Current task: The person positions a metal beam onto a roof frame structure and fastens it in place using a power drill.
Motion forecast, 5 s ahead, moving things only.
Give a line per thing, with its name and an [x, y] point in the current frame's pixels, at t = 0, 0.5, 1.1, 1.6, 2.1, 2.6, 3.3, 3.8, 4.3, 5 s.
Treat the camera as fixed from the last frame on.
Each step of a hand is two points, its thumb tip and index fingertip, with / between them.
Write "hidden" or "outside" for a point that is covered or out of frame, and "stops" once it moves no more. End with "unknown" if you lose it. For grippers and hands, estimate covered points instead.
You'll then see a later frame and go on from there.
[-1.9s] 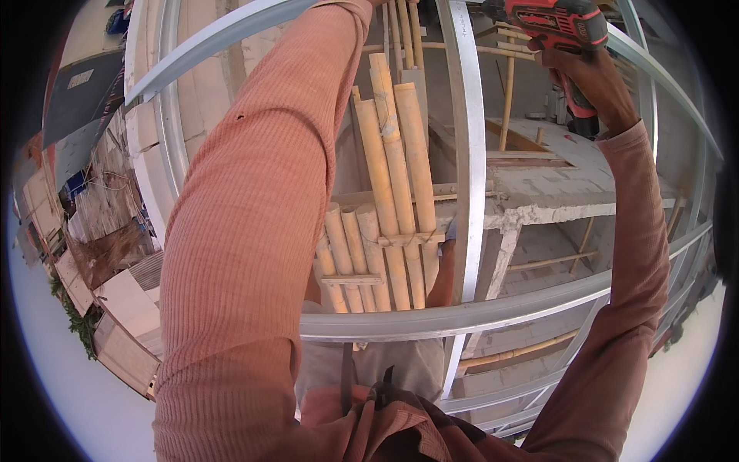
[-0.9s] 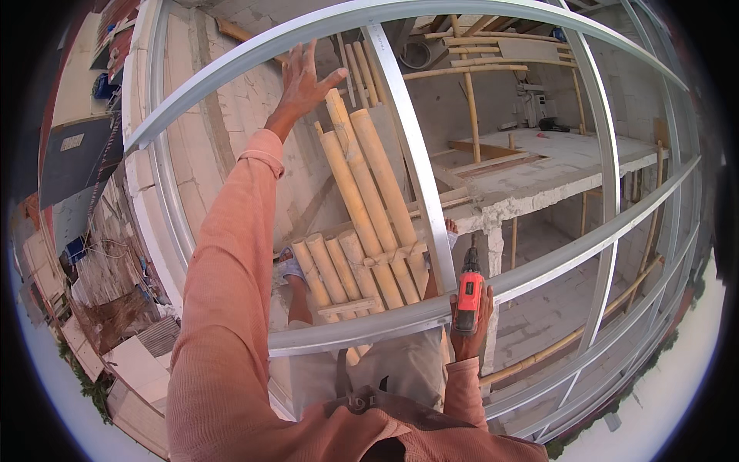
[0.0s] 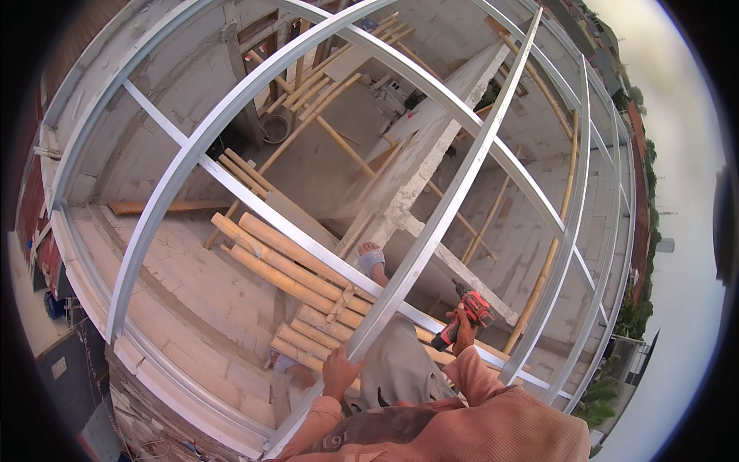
red and black cordless drill: [473, 308] [456, 313] [460, 302] [462, 300] [454, 306] [452, 312] [453, 305] [471, 320] [470, 335] [397, 394]
left hand: [362, 362]/[344, 340] [362, 361]/[343, 339] [366, 359]/[348, 339] [366, 356]/[348, 338] [360, 361]/[340, 340] [353, 364]/[338, 344] [359, 361]/[342, 342] [376, 355]/[350, 340] [441, 377]/[432, 376] [389, 370]/[392, 368]
right hand: [459, 306]/[460, 304] [444, 311]/[442, 310] [447, 308]/[446, 305] [446, 305]/[448, 300] [438, 311]/[440, 307] [434, 316]/[434, 315] [440, 311]/[438, 309] [461, 337]/[461, 328] [460, 353]/[458, 347] [426, 381]/[411, 366]

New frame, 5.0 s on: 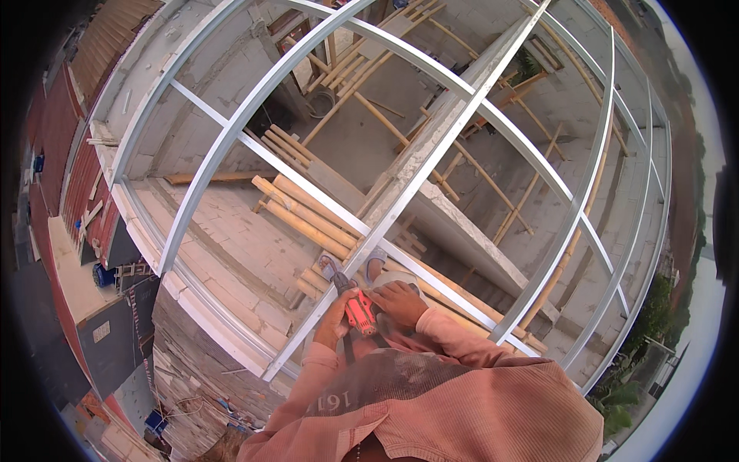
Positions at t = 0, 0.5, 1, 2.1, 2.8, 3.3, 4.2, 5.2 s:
red and black cordless drill: [358, 311] [300, 317] [296, 324] [296, 322] [311, 318] [340, 302] [381, 303] [373, 298]
left hand: [353, 288]/[360, 290] [285, 302]/[293, 299] [284, 313]/[293, 312] [282, 310]/[291, 309] [298, 304]/[308, 299] [347, 298]/[332, 284] [388, 319]/[379, 288] [389, 311]/[368, 277]
right hand: [385, 305]/[369, 287] [389, 318]/[384, 319] [354, 302]/[350, 295] [374, 289]/[381, 282] [392, 301]/[390, 283] [425, 277]/[424, 270] [416, 286]/[406, 283] [411, 307]/[400, 262]

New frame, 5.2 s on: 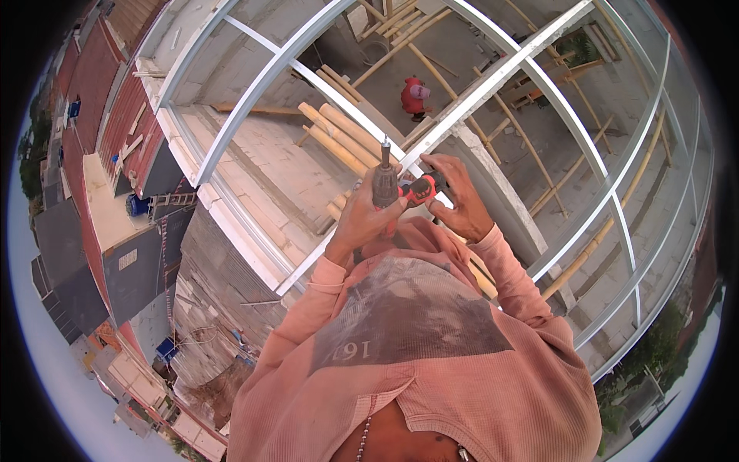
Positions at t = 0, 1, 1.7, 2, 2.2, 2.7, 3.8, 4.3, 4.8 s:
red and black cordless drill: [393, 188] [373, 215] [367, 227] [366, 224] [369, 227] [369, 229] [396, 213] [403, 181] [427, 118]
left hand: [405, 201]/[391, 170] [314, 172]/[325, 172] [318, 183]/[327, 182] [317, 184]/[328, 188] [318, 183]/[331, 186] [326, 182]/[338, 186] [344, 178]/[357, 172] [371, 196]/[356, 192] [395, 195]/[385, 182]
right hand: [427, 199]/[422, 155] [383, 231]/[375, 211] [380, 228]/[361, 201] [382, 230]/[364, 205] [384, 228]/[368, 205] [383, 228]/[369, 206] [398, 230]/[391, 192] [404, 194]/[404, 164] [435, 120]/[428, 100]

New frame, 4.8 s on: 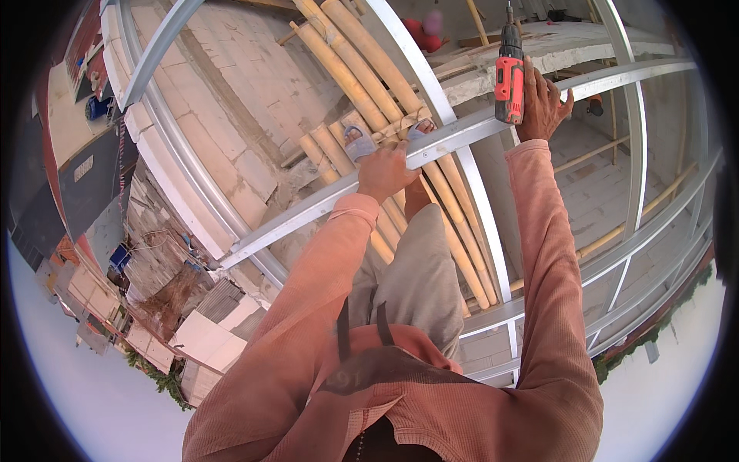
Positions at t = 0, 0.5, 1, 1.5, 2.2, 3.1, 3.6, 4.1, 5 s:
red and black cordless drill: [509, 79] [501, 74] [508, 76] [518, 77] [503, 80] [628, 71] [617, 70] [590, 55] [491, 108]
left hand: [416, 168]/[404, 140] [415, 171]/[405, 142] [418, 169]/[405, 146] [425, 169]/[412, 147] [418, 172]/[404, 145] [579, 103]/[574, 78] [589, 110]/[574, 80] [455, 173]/[454, 173] [431, 127]/[434, 127]
right hand: [518, 87]/[527, 58] [514, 80]/[520, 52] [514, 81]/[523, 54] [520, 82]/[531, 54] [513, 87]/[518, 55] [621, 79]/[632, 67] [610, 78]/[621, 64] [590, 72]/[579, 53] [514, 115]/[480, 100]

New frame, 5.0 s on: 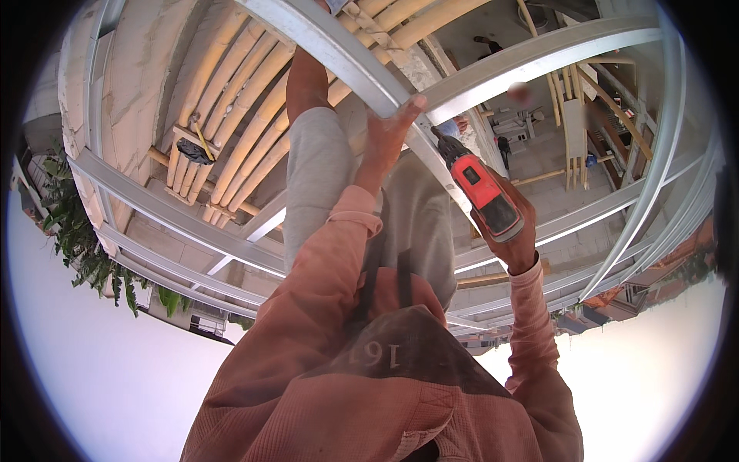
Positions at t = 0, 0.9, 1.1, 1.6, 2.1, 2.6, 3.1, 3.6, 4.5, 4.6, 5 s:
red and black cordless drill: [476, 182] [474, 177] [478, 178] [469, 169] [472, 162] [472, 165] [476, 172] stops
left hand: [421, 101]/[413, 97] [421, 106]/[408, 95] [421, 105]/[403, 92] [420, 112]/[404, 94] [426, 114]/[422, 106] [428, 118]/[413, 104] [428, 121]/[421, 111] stops
right hand: [474, 208]/[482, 170] [481, 196]/[478, 140] [485, 198]/[477, 142] [461, 198]/[472, 148] [460, 192]/[472, 155] [460, 192]/[473, 157] [481, 188]/[478, 144] [493, 170]/[470, 141] [494, 174]/[475, 142] stops

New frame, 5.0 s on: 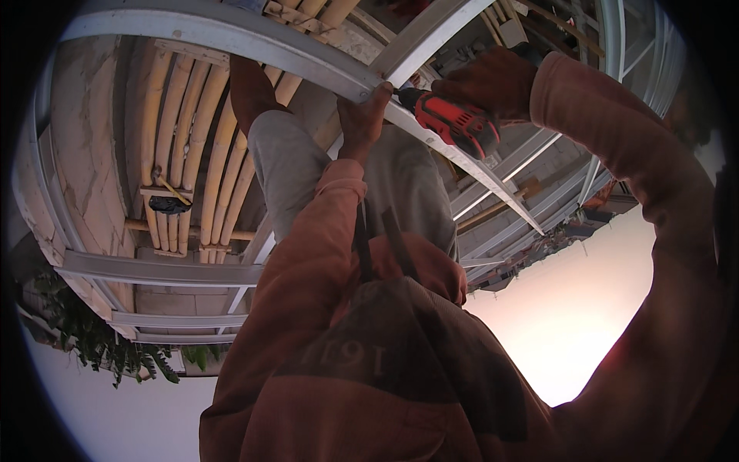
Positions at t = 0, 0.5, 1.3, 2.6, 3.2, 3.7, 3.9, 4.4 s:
right hand: [471, 112]/[444, 88] [471, 111]/[441, 86] [469, 108]/[445, 83] [476, 106]/[447, 81] [479, 100]/[447, 80] stops

